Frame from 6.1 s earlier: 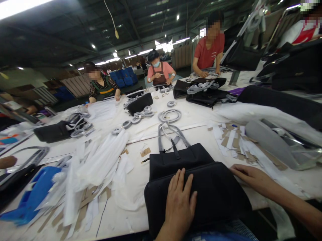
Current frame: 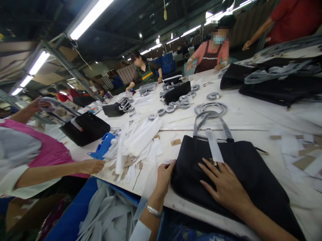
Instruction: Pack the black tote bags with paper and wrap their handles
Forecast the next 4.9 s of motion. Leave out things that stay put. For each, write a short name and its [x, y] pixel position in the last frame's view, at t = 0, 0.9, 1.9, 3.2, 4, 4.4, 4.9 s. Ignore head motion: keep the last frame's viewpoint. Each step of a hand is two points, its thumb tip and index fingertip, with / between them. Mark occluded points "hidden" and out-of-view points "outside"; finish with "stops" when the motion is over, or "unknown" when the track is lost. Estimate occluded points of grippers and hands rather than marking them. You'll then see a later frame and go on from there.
black tote bag: [229, 181] [219, 179] stops
long translucent wrapping strip: hidden [152, 154] [147, 161] [202, 169] [209, 169] stops
left hand: [175, 160]/[176, 168] [151, 152]/[152, 150] [120, 152]/[127, 150] [224, 180]/[235, 173] [221, 177]/[233, 173] stops
right hand: [204, 180]/[199, 164] [201, 182]/[195, 167] [202, 182]/[197, 167] outside/[321, 210] outside outside/[310, 200] [307, 210]/[308, 207]

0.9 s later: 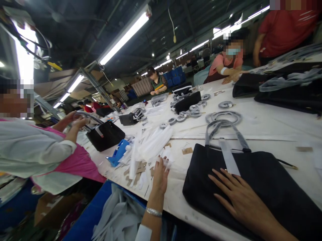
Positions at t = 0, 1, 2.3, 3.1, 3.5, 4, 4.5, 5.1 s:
long translucent wrapping strip: [164, 161] [158, 168] [216, 179] [224, 179] [224, 180] [224, 179] [226, 181] [228, 181]
left hand: [163, 159]/[163, 157] [135, 157]/[140, 156] [242, 193]/[254, 185] [238, 189]/[253, 186] [239, 190]/[255, 187] stops
right hand: [216, 194]/[208, 176] [217, 194]/[211, 176] outside outside outside outside outside outside

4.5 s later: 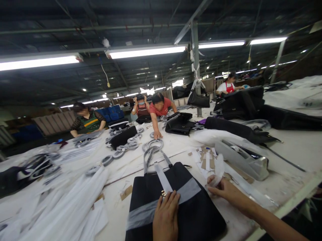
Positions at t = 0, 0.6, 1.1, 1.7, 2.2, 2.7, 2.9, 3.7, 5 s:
short translucent wrapping strip: [218, 171] [233, 168] [227, 168] [224, 182] [230, 166] [232, 164] [226, 161] [225, 169] [234, 166]
right hand: [207, 185]/[208, 184] [205, 179]/[206, 180] [213, 184]/[213, 184] [209, 188]/[208, 183] [208, 178]/[212, 182] [216, 165]/[221, 170] [220, 163]/[225, 166] [230, 158]/[232, 160] [213, 171]/[213, 175]

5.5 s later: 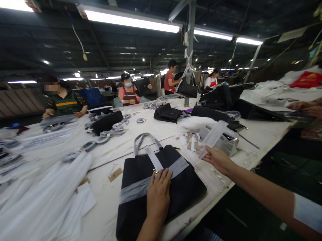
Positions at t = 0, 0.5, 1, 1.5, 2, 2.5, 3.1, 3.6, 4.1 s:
long translucent wrapping strip: [153, 181] [155, 182] [158, 180] [163, 176] [164, 176] [162, 177] [155, 182] stops
short translucent wrapping strip: [211, 139] [156, 174] [154, 178] [152, 182] [154, 182] [151, 183] [150, 185] stops
piece of clear tape: hidden hidden hidden hidden hidden hidden hidden [218, 133] [244, 133]
left hand: [167, 182]/[173, 171] [174, 185]/[175, 175] [168, 191]/[173, 188] [144, 194]/[145, 177] [115, 191]/[123, 183] [177, 193]/[167, 173] [172, 192]/[164, 176] stops
right hand: [204, 147]/[200, 147] [173, 172]/[163, 164] [168, 180]/[159, 173] [167, 185]/[157, 180] [167, 186]/[156, 180] [168, 188]/[157, 180] [217, 133]/[215, 132] [220, 122]/[219, 127] [246, 129]/[250, 132]

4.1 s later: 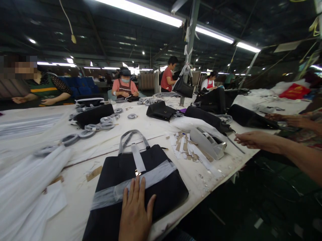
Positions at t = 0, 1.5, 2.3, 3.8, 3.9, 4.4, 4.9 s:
long translucent wrapping strip: [134, 185] [154, 172] [155, 172] [152, 172] [151, 172] stops
piece of clear tape: [232, 138] [171, 167] [90, 207] [106, 197] [107, 197] [109, 195] [111, 192]
right hand: [235, 134]/[238, 137] [170, 170]/[173, 167] [91, 204]/[107, 201] [123, 191]/[125, 191] [124, 190]/[126, 189] [125, 189]/[128, 187] [131, 187]/[127, 180]

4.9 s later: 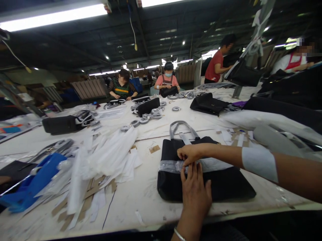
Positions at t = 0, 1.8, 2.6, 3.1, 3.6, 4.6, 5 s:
long translucent wrapping strip: [197, 165] [213, 165] stops
white foam sheet: hidden hidden outside [215, 208] [254, 159] [244, 129] [223, 139]
left hand: [211, 180]/[201, 163] [98, 214]/[106, 214] outside [215, 177]/[203, 162] [234, 160]/[231, 162] [217, 143]/[215, 139] [215, 138]/[214, 137]

